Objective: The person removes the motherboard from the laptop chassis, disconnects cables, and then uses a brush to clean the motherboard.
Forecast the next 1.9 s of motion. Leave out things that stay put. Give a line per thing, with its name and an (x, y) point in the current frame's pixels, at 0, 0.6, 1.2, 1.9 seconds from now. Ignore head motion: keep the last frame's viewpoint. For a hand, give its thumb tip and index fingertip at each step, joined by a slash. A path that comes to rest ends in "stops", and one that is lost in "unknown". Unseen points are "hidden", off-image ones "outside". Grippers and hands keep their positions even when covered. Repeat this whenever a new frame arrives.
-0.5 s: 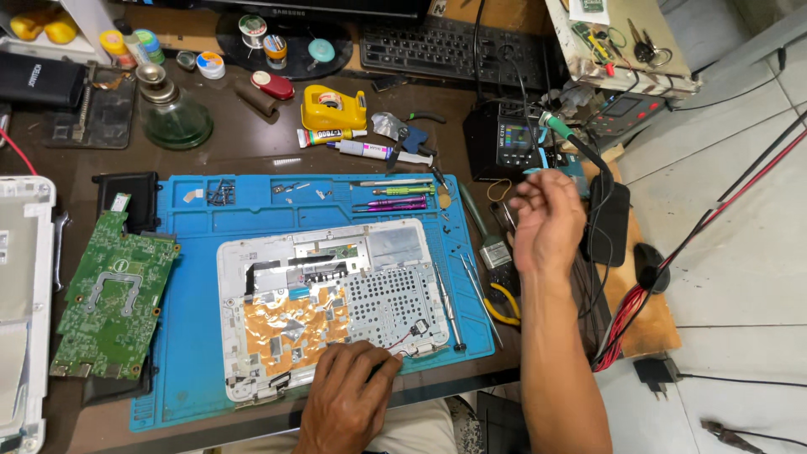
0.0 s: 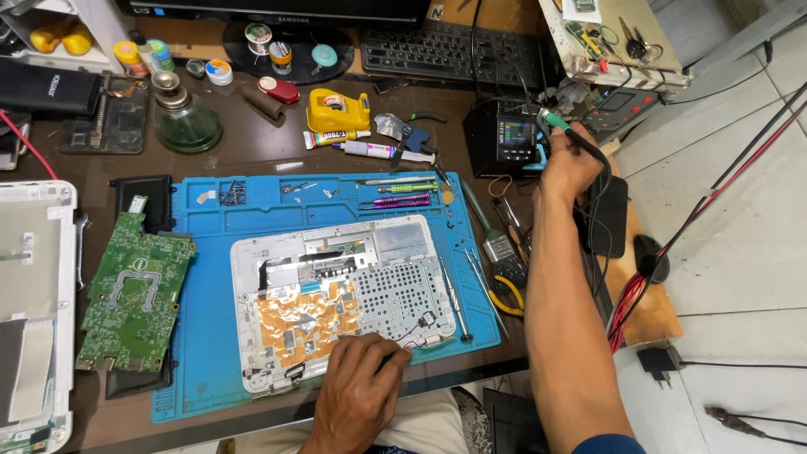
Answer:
green-handled soldering iron: (559, 124) (567, 123) (623, 226) (502, 326)
right hand: (561, 137)/(573, 131) (564, 129)/(572, 127) (628, 247)/(643, 233) (508, 336)/(497, 331)

